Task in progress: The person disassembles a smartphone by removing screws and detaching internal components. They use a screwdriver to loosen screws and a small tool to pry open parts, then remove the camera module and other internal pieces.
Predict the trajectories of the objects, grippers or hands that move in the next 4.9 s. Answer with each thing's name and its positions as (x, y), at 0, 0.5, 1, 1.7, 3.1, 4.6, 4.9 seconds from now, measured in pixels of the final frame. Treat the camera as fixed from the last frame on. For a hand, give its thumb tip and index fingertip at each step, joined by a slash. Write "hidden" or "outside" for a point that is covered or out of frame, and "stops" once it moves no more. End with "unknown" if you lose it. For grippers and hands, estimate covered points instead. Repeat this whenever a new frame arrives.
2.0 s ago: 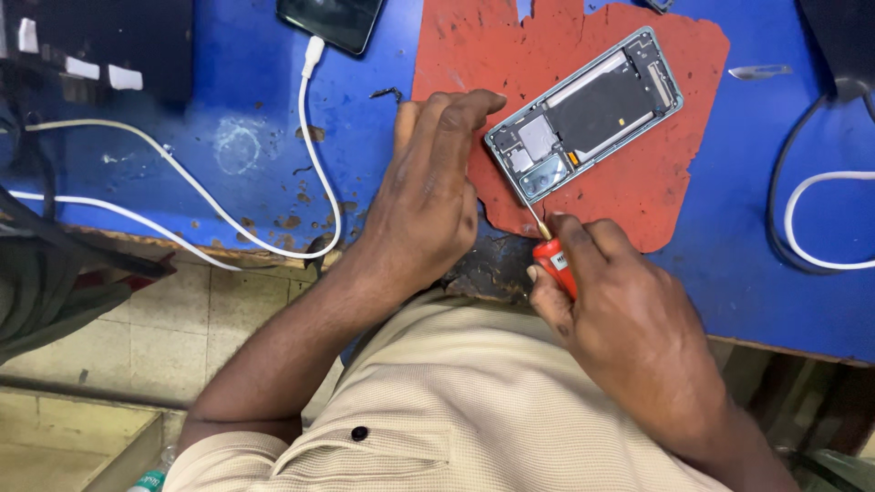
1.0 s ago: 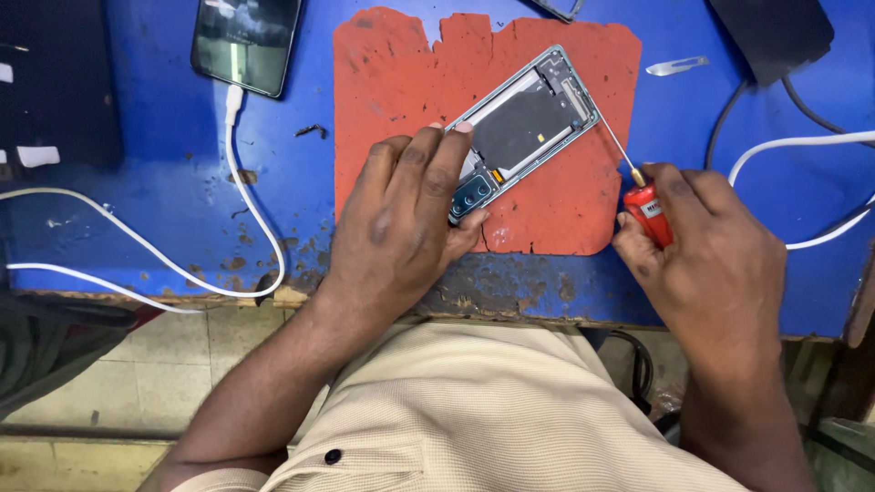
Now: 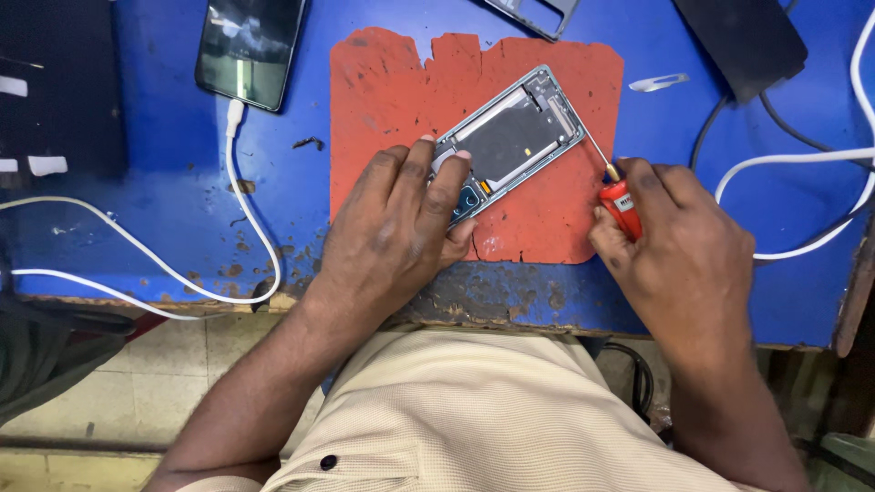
opened smartphone with exposed internals: (498, 150) (500, 148) (493, 151) (472, 170) (487, 173) stops
red electric glue remover tool: (623, 210) (622, 203) (616, 193) (661, 190) (645, 213) (610, 217) (636, 221)
left hand: (470, 226)/(457, 151) (474, 224)/(452, 151) (469, 226)/(449, 152) (441, 232)/(428, 157) (446, 229)/(455, 162) (440, 229)/(432, 156) (442, 229)/(437, 161)
right hand: (593, 213)/(623, 163) (595, 206)/(618, 154) (588, 199)/(615, 150) (630, 193)/(658, 137) (635, 215)/(641, 161) (592, 218)/(605, 161) (620, 220)/(639, 174)

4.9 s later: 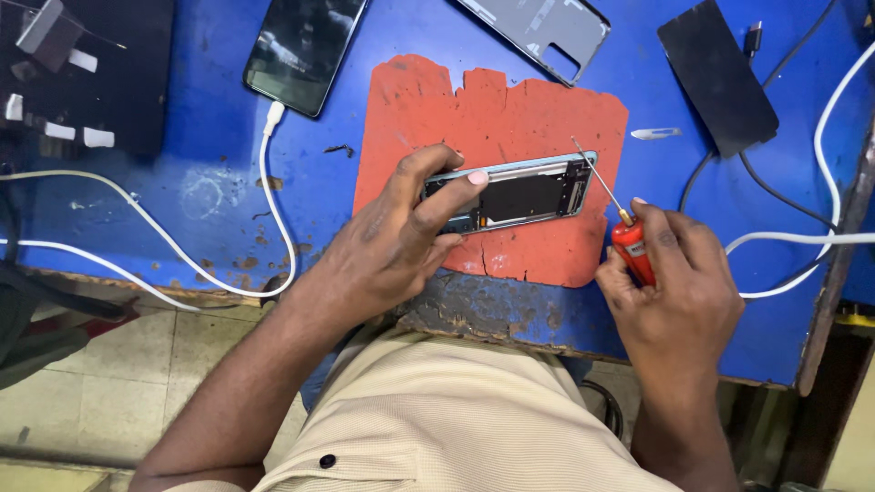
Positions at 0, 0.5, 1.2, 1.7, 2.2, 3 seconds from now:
red electric glue remover tool: (634, 251) (641, 252) (612, 246) (609, 244) (616, 261) (665, 296)
left hand: (459, 243)/(475, 178) (458, 241)/(468, 154) (474, 263)/(482, 170) (488, 268)/(490, 179) (488, 267)/(485, 181) (482, 264)/(493, 177)
right hand: (619, 250)/(639, 210) (619, 249)/(646, 207) (596, 247)/(623, 197) (590, 246)/(622, 196) (597, 262)/(628, 215) (646, 302)/(671, 256)

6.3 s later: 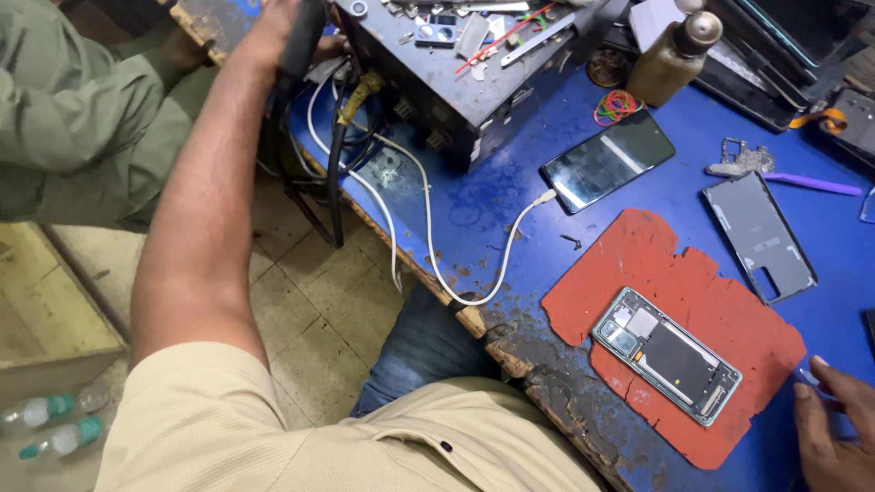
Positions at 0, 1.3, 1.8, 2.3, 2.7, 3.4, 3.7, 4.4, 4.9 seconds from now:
opened smartphone with exposed internals: (666, 355) (666, 355) (666, 355) (666, 355) (666, 355) (693, 386) (690, 382) (684, 377) (684, 377)
yellow precision screwdriver: hidden hidden hidden (668, 211) (756, 381) (868, 414) (856, 415) (809, 406) (797, 395)
right hand: (799, 376)/(815, 359) (829, 408)/(842, 392) (846, 413)/(859, 398) (767, 413)/(834, 372) (774, 374)/(792, 370) (814, 408)/outside (798, 412)/outside (768, 400)/(842, 389) (796, 402)/(817, 382)

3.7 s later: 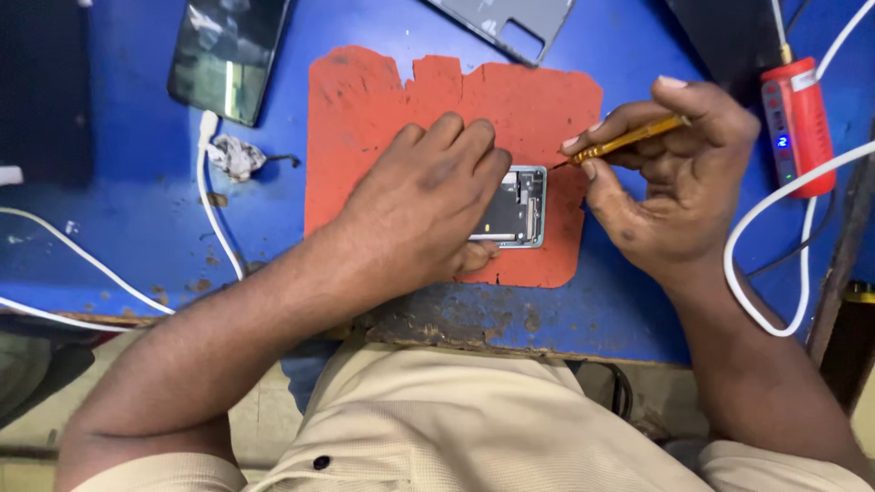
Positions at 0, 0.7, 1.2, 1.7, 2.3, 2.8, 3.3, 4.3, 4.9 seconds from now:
opened smartphone with exposed internals: (485, 206) (467, 214) stops
yellow precision screwdriver: (629, 139) (579, 166) (559, 164) (563, 162) (562, 171) (573, 163) (571, 165) (593, 162) (546, 188)
left hand: (478, 253)/(482, 177) (472, 258)/(483, 165) (479, 257)/(497, 167) (535, 61)/(539, 42) (515, 175)/(523, 162) (512, 179)/(519, 163) (516, 171)/(519, 158) (500, 139)/(509, 129) (503, 177)/(512, 169)
right hand: (591, 165)/(665, 100) (554, 177)/(585, 133) (571, 166)/(560, 143) (588, 151)/(565, 139) (579, 168)/(559, 144) (582, 151)/(576, 133) (593, 155)/(580, 125) (570, 161)/(591, 120) (559, 185)/(543, 191)

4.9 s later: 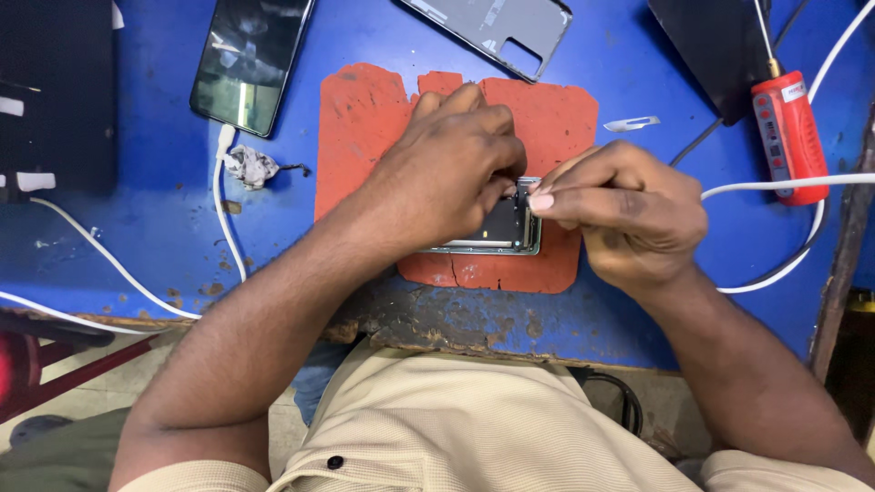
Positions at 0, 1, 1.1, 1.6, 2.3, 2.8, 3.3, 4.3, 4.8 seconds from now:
yellow precision screwdriver: (541, 190) (549, 184) (550, 184) (571, 178) (603, 169) (591, 183) (577, 190) (551, 202) (597, 189)
left hand: (502, 182)/(511, 175) (502, 186)/(509, 178) (499, 179)/(509, 166) (502, 159)/(511, 156) (525, 193)/(529, 182) (508, 153)/(503, 140) (511, 199)/(522, 186) (511, 201)/(521, 188) (525, 216)/(530, 200)
right hand: (555, 188)/(538, 192) (578, 172)/(557, 161) (574, 168)/(556, 158) (568, 170)/(556, 156) (586, 161)/(609, 126) (570, 178)/(580, 150) (561, 192)/(548, 197) (551, 211)/(553, 181) (585, 177)/(600, 152)

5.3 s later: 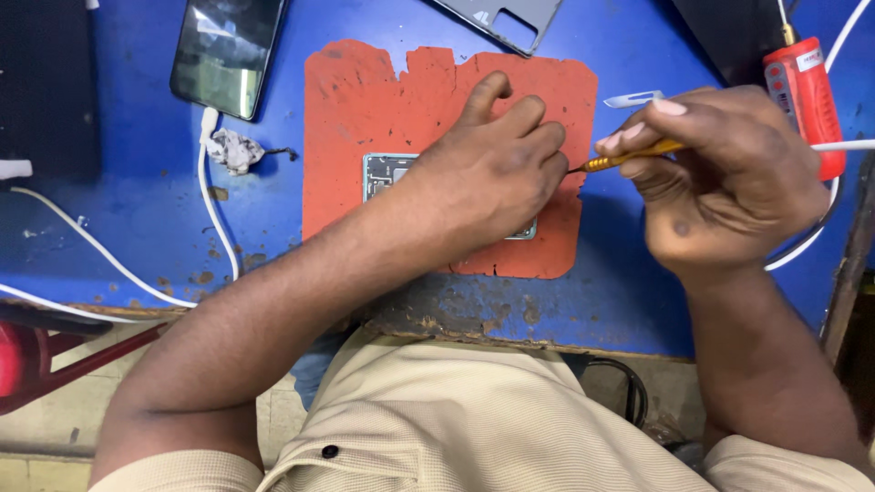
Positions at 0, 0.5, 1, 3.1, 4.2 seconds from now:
opened smartphone with exposed internals: (450, 197) (450, 197) (450, 197) (450, 197) (453, 173)
yellow precision screwdriver: (643, 152) (653, 146) (638, 149) (639, 156) (588, 161)
left hand: (539, 182)/(538, 169) (501, 120)/(495, 93) (480, 110)/(484, 107) (535, 396)/(577, 257) (481, 230)/(522, 111)
right hand: (629, 151)/(664, 117) (638, 145)/(680, 108) (616, 150)/(655, 118) (616, 155)/(657, 116) (569, 158)/(593, 119)

